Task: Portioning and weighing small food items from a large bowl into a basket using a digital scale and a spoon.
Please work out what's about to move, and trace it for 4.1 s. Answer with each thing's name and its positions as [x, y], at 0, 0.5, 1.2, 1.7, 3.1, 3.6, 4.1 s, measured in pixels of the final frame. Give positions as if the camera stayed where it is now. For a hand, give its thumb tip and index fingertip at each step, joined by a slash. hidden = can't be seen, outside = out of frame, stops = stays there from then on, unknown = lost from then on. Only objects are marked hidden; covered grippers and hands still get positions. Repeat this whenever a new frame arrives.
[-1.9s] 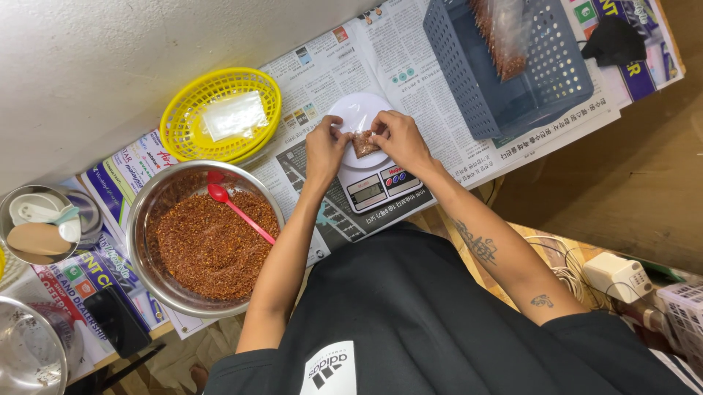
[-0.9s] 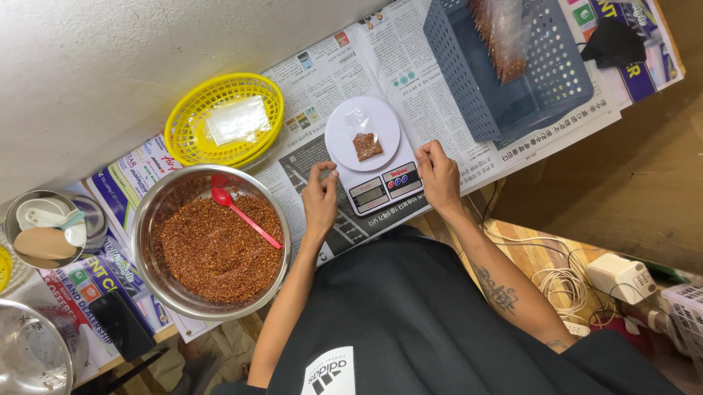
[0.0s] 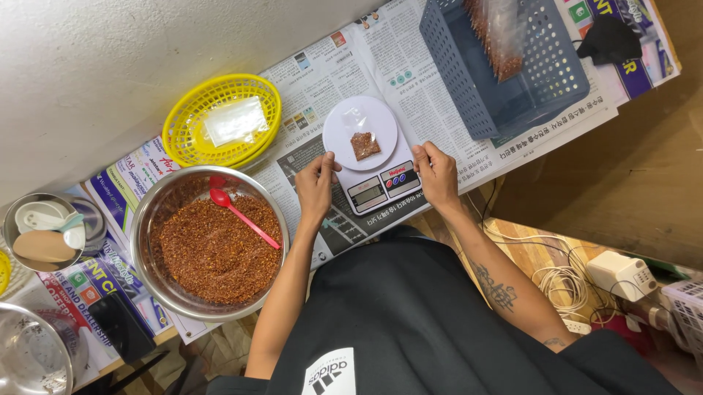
left hand: [329, 152]/[340, 170] [338, 149]/[332, 128] [348, 137]/[336, 117] [361, 136]/[358, 127] [355, 141]/[358, 136] [365, 151]/[357, 136] [356, 148]/[343, 132]
right hand: [416, 146]/[415, 166] [387, 138]/[387, 126] [368, 132]/[370, 112] [373, 131]/[372, 125] [373, 146]/[368, 126] stops

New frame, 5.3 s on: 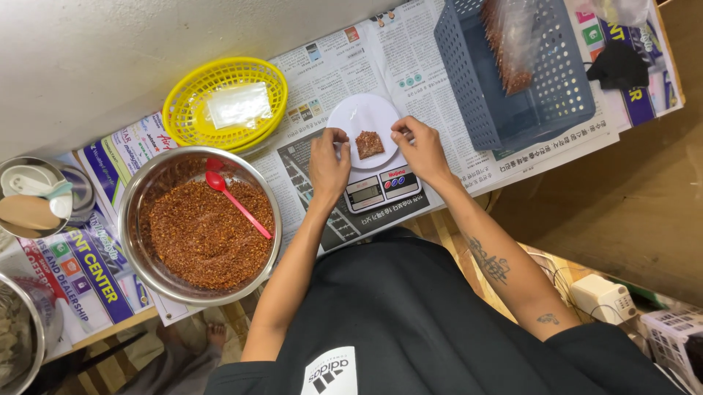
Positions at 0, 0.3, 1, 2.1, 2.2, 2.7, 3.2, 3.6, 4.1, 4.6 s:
small clear bag of chili flakes: [368, 137] [368, 141] [315, 178] [161, 230] [162, 228] [164, 226] [168, 236] [171, 234] [173, 233] [174, 229]
red plastic spoon: [241, 207] [241, 207] [241, 207] [228, 195] [222, 199] [132, 228] [155, 230] [179, 218] [191, 215] [205, 198]
left hand: [346, 146]/[345, 137] [361, 148]/[349, 128] [324, 182]/[319, 170] [176, 244]/[170, 232] [176, 243]/[172, 232] [183, 240]/[170, 227] [185, 239]/[167, 226] [184, 236]/[172, 225] [183, 236]/[175, 228] [184, 236]/[175, 230]
right hand: [393, 134]/[392, 130] [376, 141]/[382, 115] [323, 174]/[320, 157] [245, 203]/[246, 203] [233, 199]/[236, 200] [121, 220]/[128, 229] [143, 230]/[154, 230] [163, 218]/[174, 221] [191, 217]/[184, 214] [209, 198]/[201, 195]

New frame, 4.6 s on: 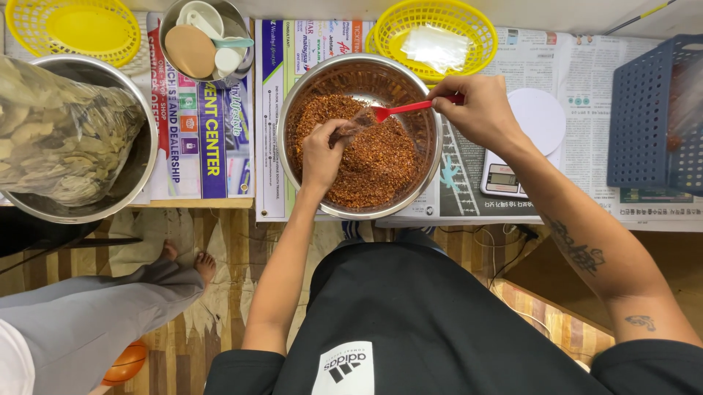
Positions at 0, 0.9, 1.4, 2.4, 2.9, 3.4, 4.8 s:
small clear bag of chili flakes: [354, 125] [335, 104] [437, 127] [559, 134] stops
red plastic spoon: [412, 108] [393, 143] [387, 166] stops
left hand: [351, 138]/[351, 127] [349, 128]/[344, 108] [422, 145]/[421, 129] [525, 129]/[525, 126] [510, 129]/[508, 116] [503, 134]/[487, 125] [490, 152]/[495, 144]
right hand: [436, 105]/[430, 99] [421, 156]/[408, 152] [424, 144]/[427, 133] [540, 136]/[552, 128] [558, 138]/[571, 129] [551, 138]/[557, 132] [558, 143]/[560, 135]

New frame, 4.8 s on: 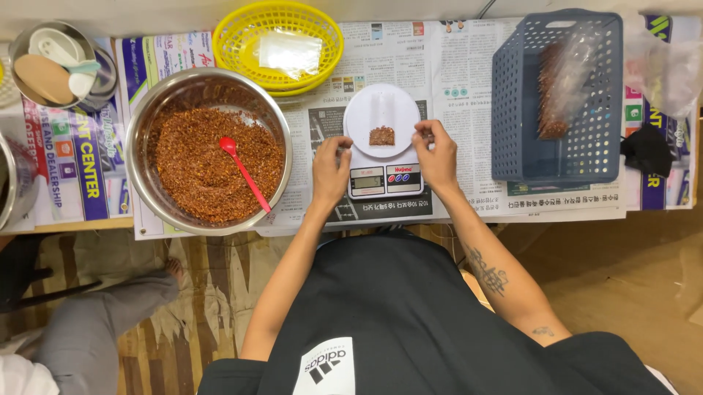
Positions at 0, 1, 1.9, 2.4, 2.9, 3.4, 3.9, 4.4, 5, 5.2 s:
small clear bag of chili flakes: [382, 127] [394, 135] [559, 123] [573, 130] hidden hidden hidden hidden hidden hidden
left hand: [348, 152]/[352, 143] [391, 131]/[394, 127] [545, 132]/[549, 110] [547, 125]/[559, 113] [560, 123]/[556, 115] [568, 110]/[595, 81] [429, 69]/[416, 78] [271, 53]/[250, 24] [262, 47]/[256, 39] [257, 43]/[255, 41]
right hand: [416, 137]/[417, 129] [399, 136]/[399, 132] [551, 122]/[557, 118] [551, 166]/[549, 163] [541, 147]/[548, 146] [588, 141]/[582, 145] [460, 143]/[472, 153] [365, 164]/[382, 170] [377, 183]/[386, 185] [387, 182]/[397, 185]

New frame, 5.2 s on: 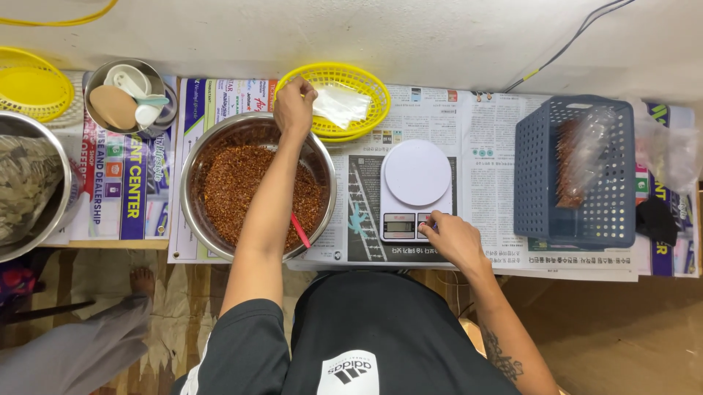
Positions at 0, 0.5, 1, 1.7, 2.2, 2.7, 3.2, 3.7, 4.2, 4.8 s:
red plastic spoon: [293, 218] [293, 218] [293, 218] [293, 218] [293, 218] [295, 198] [294, 208] [310, 181] [293, 189] [304, 176]
small clear plastic bag: [319, 99] [342, 118] [353, 185] [271, 182] [245, 183] [235, 183] [226, 194] [236, 191] stops
left hand: [314, 94]/[313, 93] [351, 120]/[346, 122] [351, 187]/[346, 182] [267, 180]/[272, 181] [254, 192]/[258, 193] [241, 194]/[234, 189] [248, 199]/[239, 185] [252, 199]/[239, 194] [250, 196]/[234, 185] [250, 192]/[233, 185]
right hand: [423, 227]/[430, 231] [418, 211]/[421, 211] [360, 190]/[358, 183] [281, 201]/[284, 188] [286, 212]/[288, 206] [312, 212]/[310, 211] [312, 214]/[303, 209] [325, 184]/[322, 181] [305, 189]/[301, 189] [316, 173]/[315, 175]

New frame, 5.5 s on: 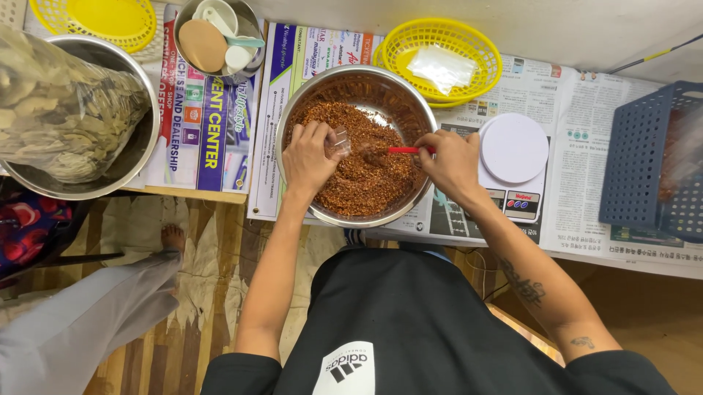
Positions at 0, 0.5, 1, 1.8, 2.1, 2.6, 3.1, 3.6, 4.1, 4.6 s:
red plastic spoon: [409, 150] [418, 133] [382, 139] [416, 156] [412, 153] [395, 148] [404, 159] [406, 172] [409, 185] [409, 185]
small clear plastic bag: [338, 142] [340, 143] [349, 145] [343, 138] [348, 141] [355, 143] [334, 144] [388, 155] [443, 159] [528, 179]
left hand: [347, 149]/[332, 143] [346, 153]/[333, 142] [362, 151]/[347, 141] [351, 145]/[350, 135] [343, 146]/[345, 137] [353, 147]/[356, 140] [334, 119]/[349, 113] [379, 126]/[413, 126] [451, 154]/[458, 135] [523, 183]/[529, 171]
right hand: [420, 149]/[418, 149] [436, 132]/[429, 132] [399, 137]/[389, 135] [427, 161]/[428, 158] [427, 159]/[426, 156] [420, 149]/[409, 151] [429, 172]/[419, 150] [386, 168]/[385, 161] [441, 156]/[444, 149] [532, 176]/[536, 174]

